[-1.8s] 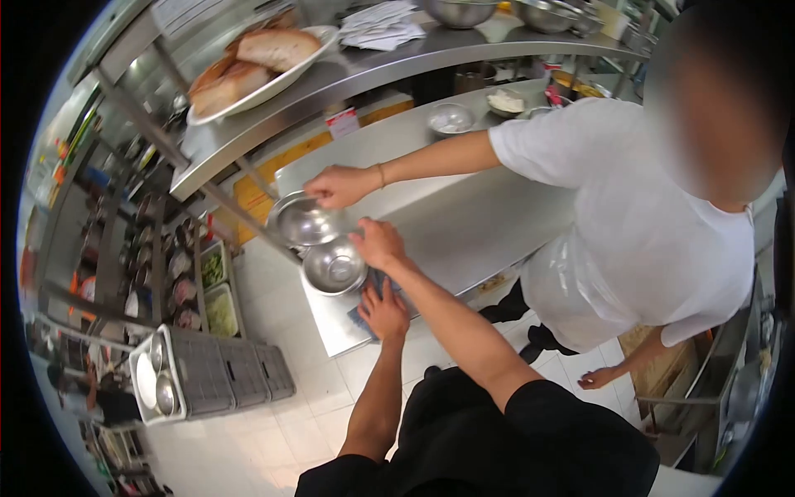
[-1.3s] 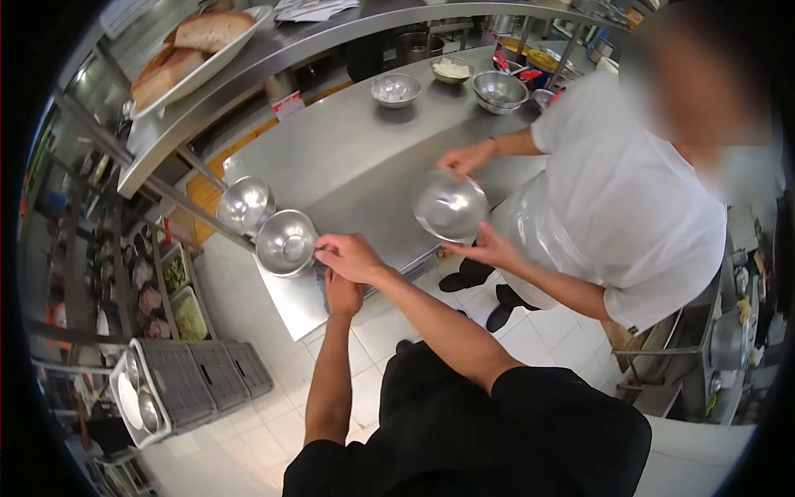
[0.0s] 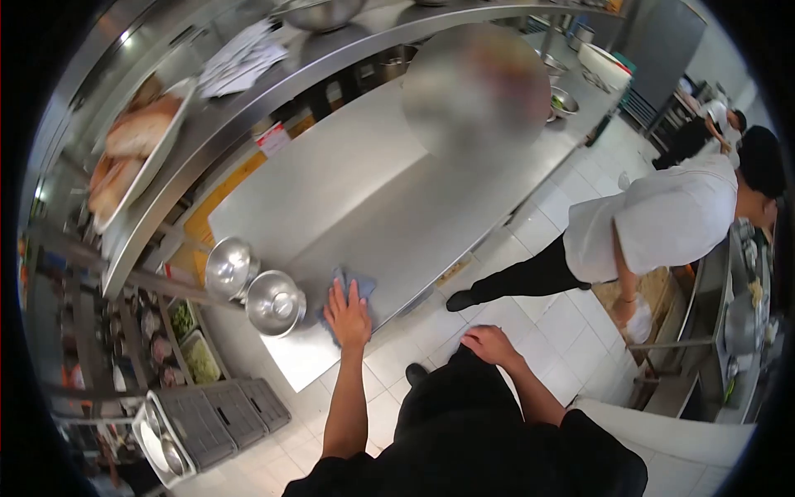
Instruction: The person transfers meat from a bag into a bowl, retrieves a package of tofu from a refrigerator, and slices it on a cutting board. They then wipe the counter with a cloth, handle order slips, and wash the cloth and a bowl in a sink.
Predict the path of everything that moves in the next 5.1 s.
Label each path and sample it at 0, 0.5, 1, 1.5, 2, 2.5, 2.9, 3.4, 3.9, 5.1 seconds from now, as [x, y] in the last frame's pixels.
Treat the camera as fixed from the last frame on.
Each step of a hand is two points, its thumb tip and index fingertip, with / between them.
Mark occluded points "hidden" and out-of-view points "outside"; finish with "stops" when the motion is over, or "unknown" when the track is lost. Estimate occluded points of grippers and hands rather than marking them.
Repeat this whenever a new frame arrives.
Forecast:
blue-gray cloth: [349, 298] [435, 244] [290, 218] [395, 115] [513, 163] [516, 189] [386, 277] [341, 300] [350, 287] [320, 326]
left hand: [362, 301]/[353, 283] [445, 250]/[441, 231] [296, 210]/[281, 209] [402, 115]/[396, 106] [520, 178]/[520, 159] [515, 206]/[526, 194] [395, 287]/[396, 268] [349, 307]/[345, 287] [359, 290]/[351, 272] [341, 330]/[331, 314]
right hand: [462, 340]/[470, 341] [508, 249]/[507, 249] [485, 189]/[488, 187] [486, 186]/[491, 187] [520, 232]/[517, 236] [508, 260]/[507, 264] [489, 308]/[490, 308] [498, 327]/[497, 328] [463, 310]/[462, 310] [55, 130]/[83, 103]

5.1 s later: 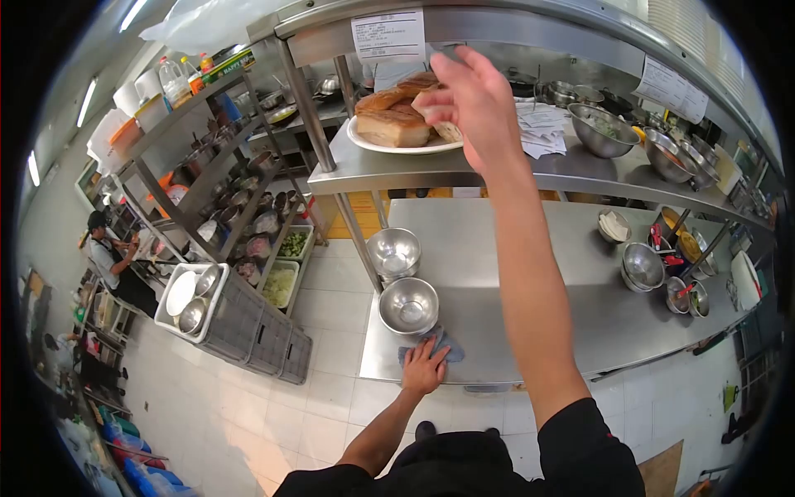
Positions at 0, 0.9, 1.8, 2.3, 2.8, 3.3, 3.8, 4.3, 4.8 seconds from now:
single white order slip: [388, 35] [660, 97] hidden hidden hidden hidden hidden hidden hidden
bunch of white order slips: [671, 89] [671, 89] [664, 87] [662, 90] [672, 95] [606, 214] [493, 318] [482, 312] [549, 182]
left hand: [443, 364]/[447, 348] [445, 364]/[449, 348] [444, 364]/[448, 349] [442, 364]/[446, 349] [441, 366]/[445, 350] [454, 365]/[450, 344] [481, 313]/[486, 303] [479, 311]/[477, 302] [477, 324]/[479, 313]
right hand: [441, 57]/[447, 56] [665, 111]/[666, 101] [686, 87]/[692, 104] [667, 87]/[676, 100] [671, 102]/[693, 106] [606, 230]/[628, 209] [494, 332]/[507, 311] [486, 326]/[497, 312] [569, 181]/[580, 132]

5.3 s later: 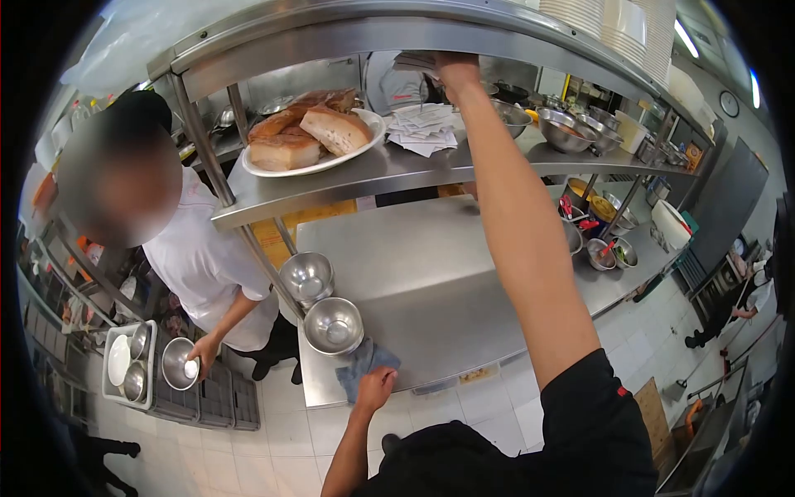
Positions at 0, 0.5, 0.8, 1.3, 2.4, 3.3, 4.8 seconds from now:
blue-gray cloth: [365, 368] [365, 368] [365, 368] [365, 368] [365, 368] [371, 356] [500, 213]
bunch of white order slips: [417, 61] [409, 79] [400, 107] [414, 111] [414, 111] [414, 111] hidden
left hand: [395, 375]/[393, 373] [392, 373]/[390, 373] [392, 375]/[390, 374] [391, 375]/[389, 375] [390, 376]/[389, 375] [379, 373]/[380, 368] [488, 209]/[475, 204]
right hand: [426, 45]/[434, 35] [404, 68]/[418, 75] [400, 95]/[415, 103] [430, 82]/[447, 102] [325, 160]/[306, 97] [311, 202]/[282, 154] [582, 301]/[587, 295]

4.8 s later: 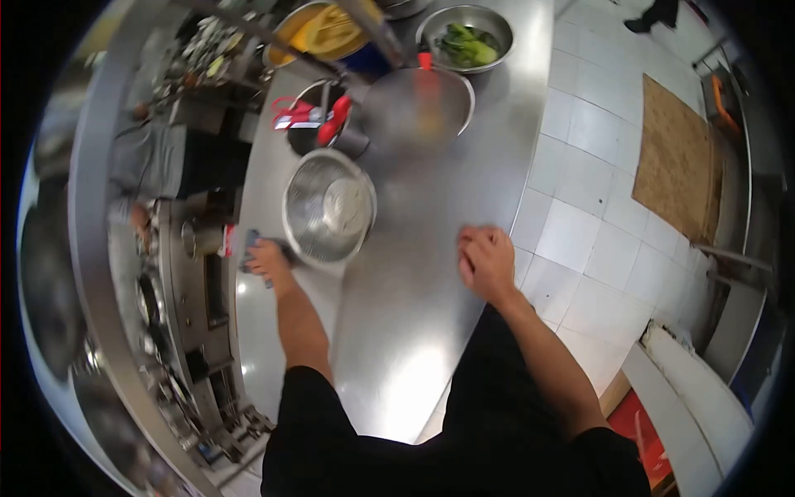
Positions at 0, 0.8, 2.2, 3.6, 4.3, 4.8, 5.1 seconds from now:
blue-gray cloth: [262, 255] [350, 304] outside outside outside outside outside
left hand: [258, 239]/[249, 247] [365, 301]/[344, 294] outside outside outside outside outside
right hand: [466, 257]/[464, 247] [538, 234]/[529, 225] outside outside outside outside outside

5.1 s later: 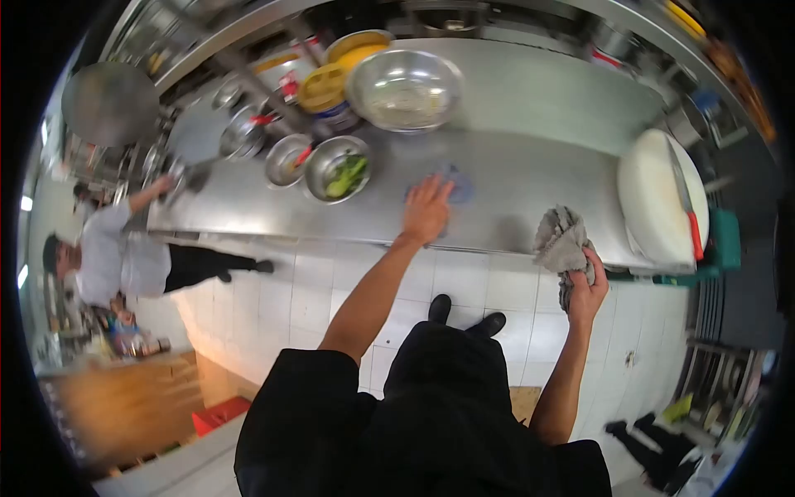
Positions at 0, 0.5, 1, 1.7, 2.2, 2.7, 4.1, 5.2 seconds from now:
blue-gray cloth: [443, 189] [347, 227] [370, 230] [547, 206] [644, 234] [681, 198] [739, 250] [765, 265]
light gray rag: [562, 242] [428, 177] [408, 184] stops
red-handled knife: [684, 199] [684, 199] [684, 199] [684, 199] [687, 196] [717, 214] [740, 256] [751, 254]
left hand: [446, 206]/[451, 185] [352, 249]/[354, 227] [363, 240]/[367, 221] [548, 227]/[555, 207] [642, 229]/[649, 209] [682, 207]/[685, 205] [739, 255]/[734, 238] [757, 274]/[767, 262]
right hand: [575, 271]/[581, 250] [430, 188]/[439, 164] [309, 276]/[327, 151] [604, 343]/[605, 330] [706, 238]/[708, 233] [731, 251]/[734, 239] [755, 284]/[753, 281] [772, 282]/[773, 277]

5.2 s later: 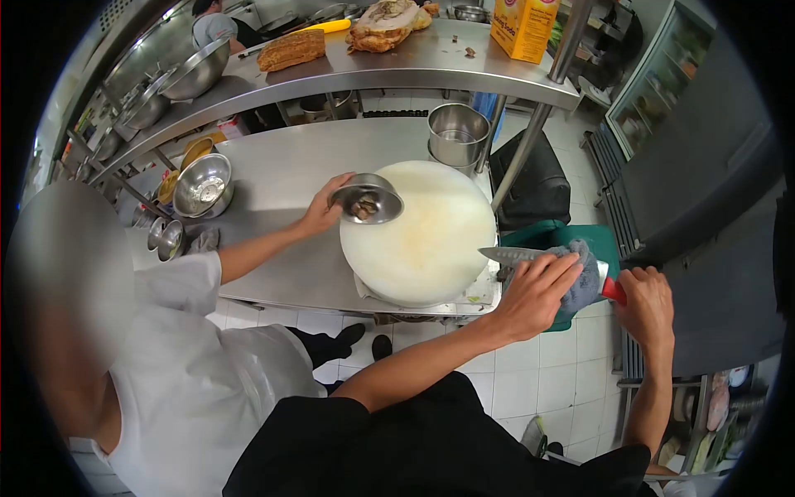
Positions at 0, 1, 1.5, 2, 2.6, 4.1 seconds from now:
blue-gray cloth: [574, 275] [401, 376] [395, 388] [353, 436] outside [161, 325]
red-handled knife: [559, 266] [451, 204] [455, 216] [455, 216] hidden hidden
left hand: [552, 295]/[578, 266] [389, 373]/[398, 358] [386, 385]/[394, 371] [348, 435]/[351, 424] outside [251, 496]/[252, 493]
right hand: [630, 297]/[628, 288] [483, 242]/[483, 230] [654, 173]/[672, 172] [415, 411]/[411, 395] [336, 473]/[330, 463] [161, 317]/[158, 314]

